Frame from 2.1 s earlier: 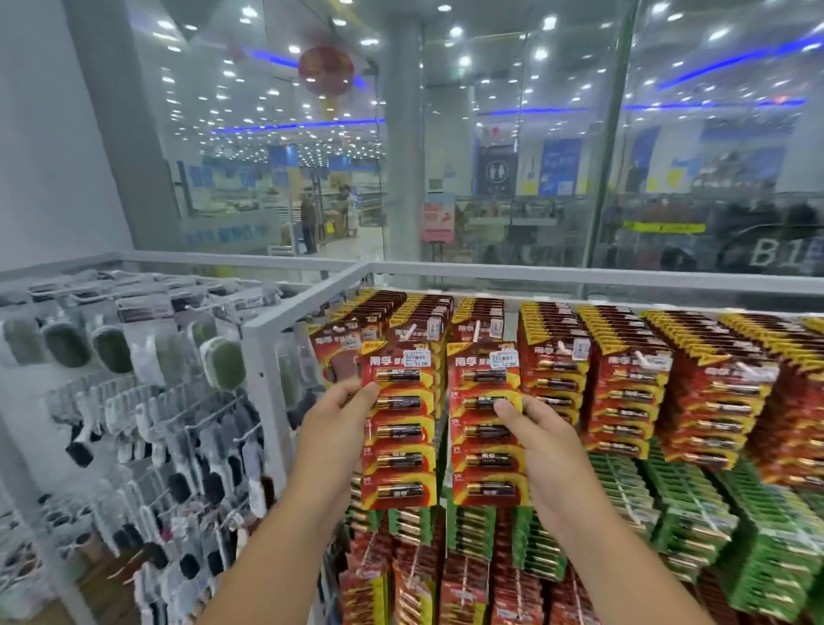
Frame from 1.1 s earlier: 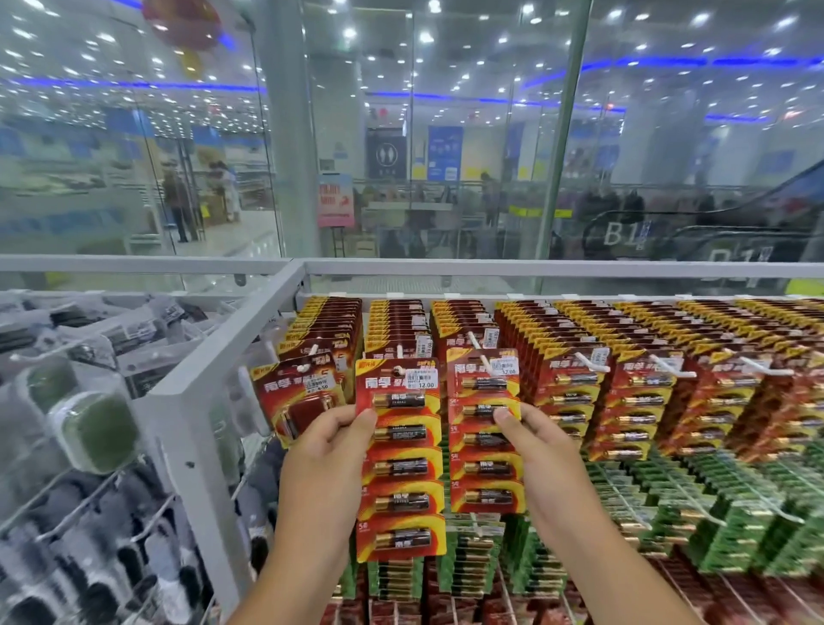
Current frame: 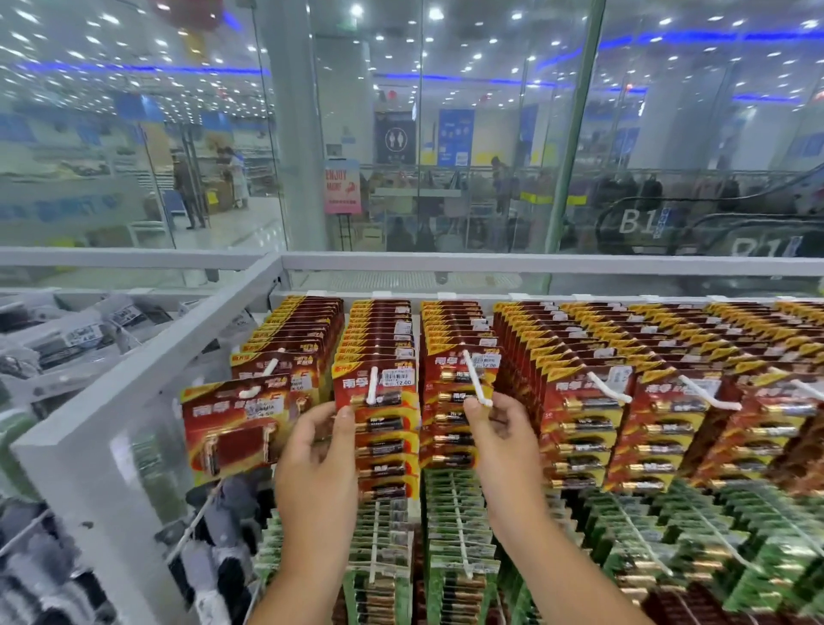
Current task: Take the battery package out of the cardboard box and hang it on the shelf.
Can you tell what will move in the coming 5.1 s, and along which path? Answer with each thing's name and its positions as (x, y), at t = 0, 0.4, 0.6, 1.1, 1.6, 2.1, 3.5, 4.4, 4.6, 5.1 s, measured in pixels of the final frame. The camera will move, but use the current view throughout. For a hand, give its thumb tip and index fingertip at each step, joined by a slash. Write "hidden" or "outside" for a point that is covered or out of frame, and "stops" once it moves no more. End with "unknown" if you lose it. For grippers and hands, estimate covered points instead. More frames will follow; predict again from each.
left hand: (345, 405)/(346, 402) (362, 449)/(340, 430) (361, 503)/(336, 467) outside/(569, 622) unknown
right hand: (472, 398)/(483, 391) (444, 434)/(485, 407) (452, 486)/(489, 455) outside unknown

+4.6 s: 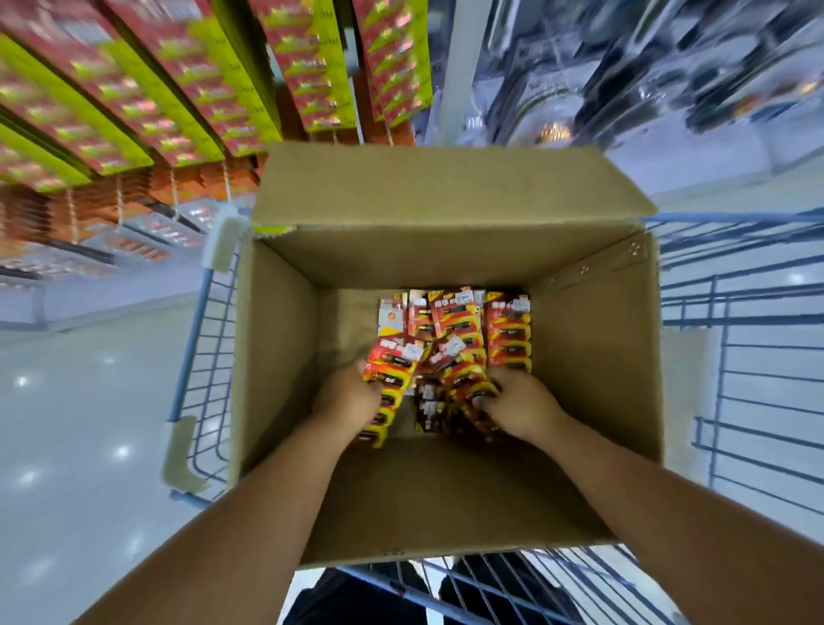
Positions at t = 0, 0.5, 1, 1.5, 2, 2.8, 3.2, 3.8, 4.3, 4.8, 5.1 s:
red and yellow battery pack: (389, 389) (335, 327) hidden hidden hidden hidden hidden hidden hidden hidden hidden
red and yellow battery pack: (469, 387) (532, 293) (520, 35) hidden hidden outside outside outside outside outside outside
left hand: (380, 377)/(379, 370) (334, 290)/(342, 265) unknown
right hand: (475, 391)/(473, 374) (562, 336)/(545, 303) unknown

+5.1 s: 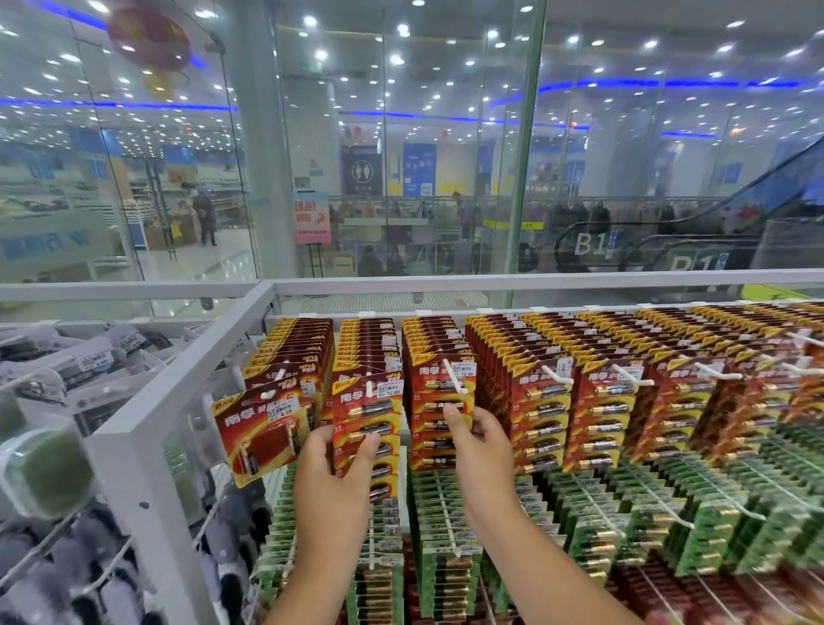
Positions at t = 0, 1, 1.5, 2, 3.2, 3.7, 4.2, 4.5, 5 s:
red and yellow battery pack: (368, 438) (374, 413) stops
left hand: (374, 427)/(358, 429) (524, 573)/(505, 545) outside outside outside outside outside outside outside
right hand: (450, 400)/(456, 403) (613, 586)/(622, 554) outside outside outside outside outside outside outside

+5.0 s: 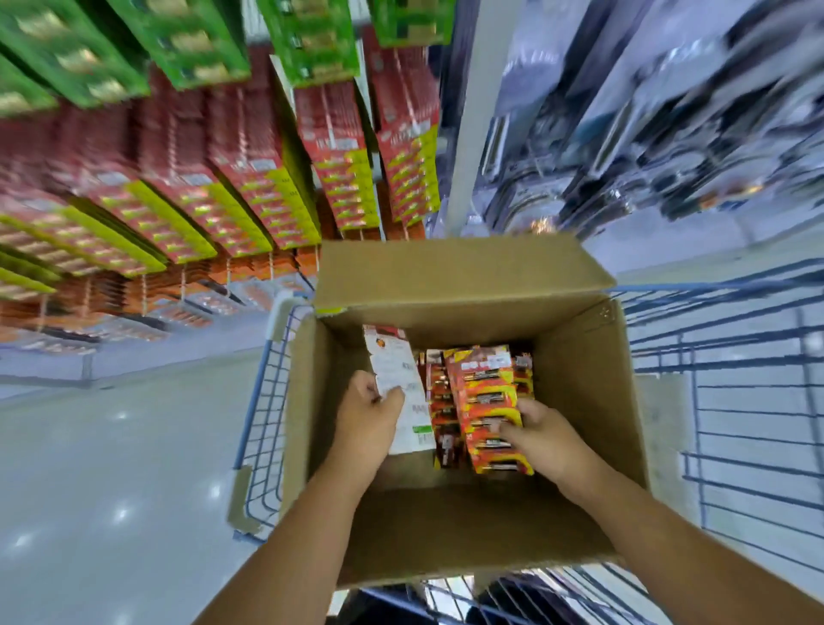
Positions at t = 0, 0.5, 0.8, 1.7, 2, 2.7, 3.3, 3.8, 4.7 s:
red and yellow battery pack: (400, 389) (262, 417) outside hidden hidden hidden hidden hidden hidden
red and yellow battery pack: (492, 410) (483, 378) (15, 580) hidden hidden hidden hidden hidden hidden
left hand: (397, 386)/(391, 380) (232, 428)/(201, 405) outside unknown
right hand: (490, 417)/(484, 403) (480, 399)/(467, 367) outside/(28, 487) unknown

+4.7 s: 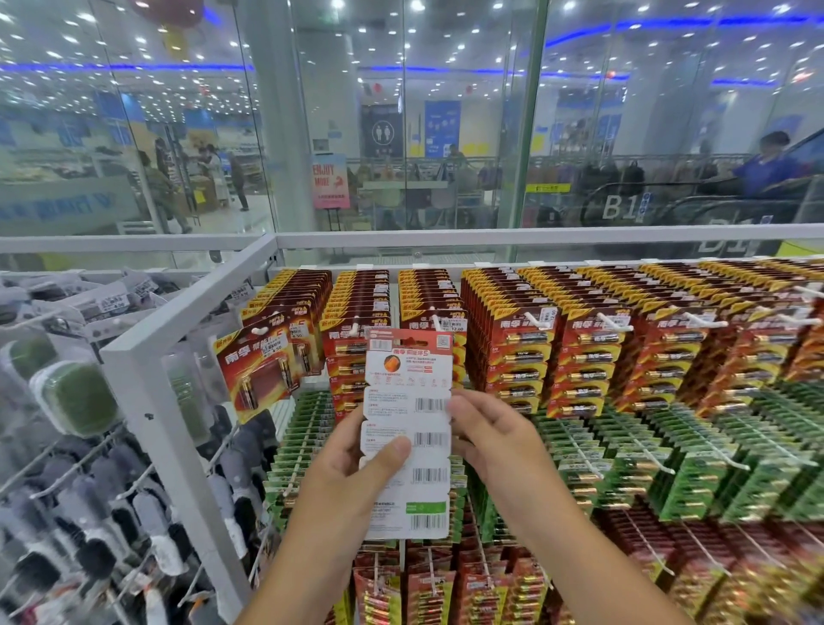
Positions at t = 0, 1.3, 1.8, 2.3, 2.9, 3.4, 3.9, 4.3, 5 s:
red and yellow battery pack: (408, 434) (422, 423) (455, 405) (436, 373) (431, 372) (431, 372) hidden hidden hidden
left hand: (410, 440)/(402, 400) (411, 456)/(404, 420) (359, 413)/(349, 384) (369, 414)/(363, 392) (395, 438)/(389, 416) outside outside outside outside
right hand: (449, 405)/(439, 396) (433, 416)/(426, 410) (464, 402)/(463, 388) (448, 371)/(454, 369) (476, 421)/(487, 408) outside unknown

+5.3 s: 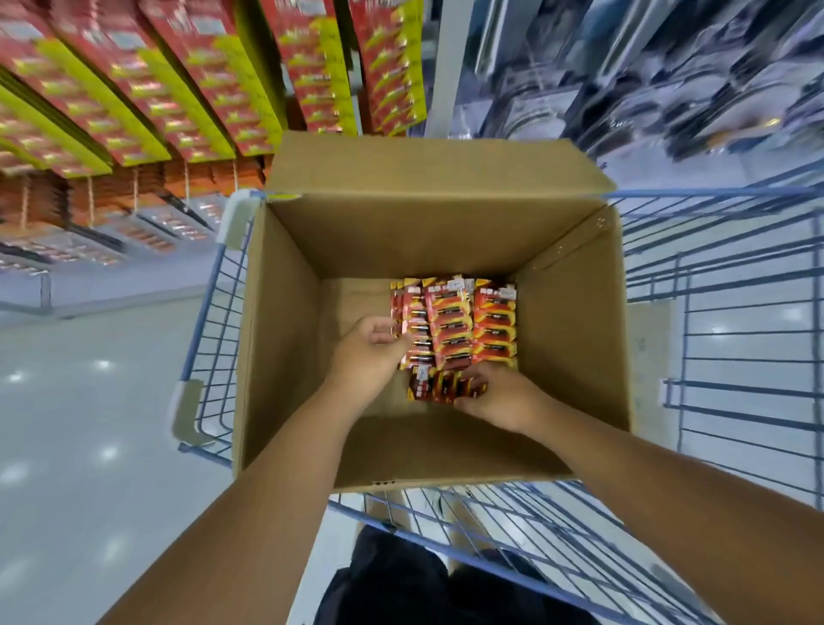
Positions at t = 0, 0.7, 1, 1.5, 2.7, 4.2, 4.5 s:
red and yellow battery pack: (416, 327) (415, 319) (416, 324) (412, 330) (328, 298) hidden hidden
red and yellow battery pack: (451, 323) (451, 323) (451, 323) (444, 330) (490, 301) hidden hidden
left hand: (410, 329)/(397, 321) (418, 334)/(409, 331) (411, 336)/(407, 338) (398, 339)/(400, 339) (302, 289)/(299, 269) unknown
right hand: (452, 399)/(455, 371) (461, 389)/(457, 373) (456, 394)/(452, 375) (450, 408)/(451, 391) (498, 294)/(485, 282) unknown

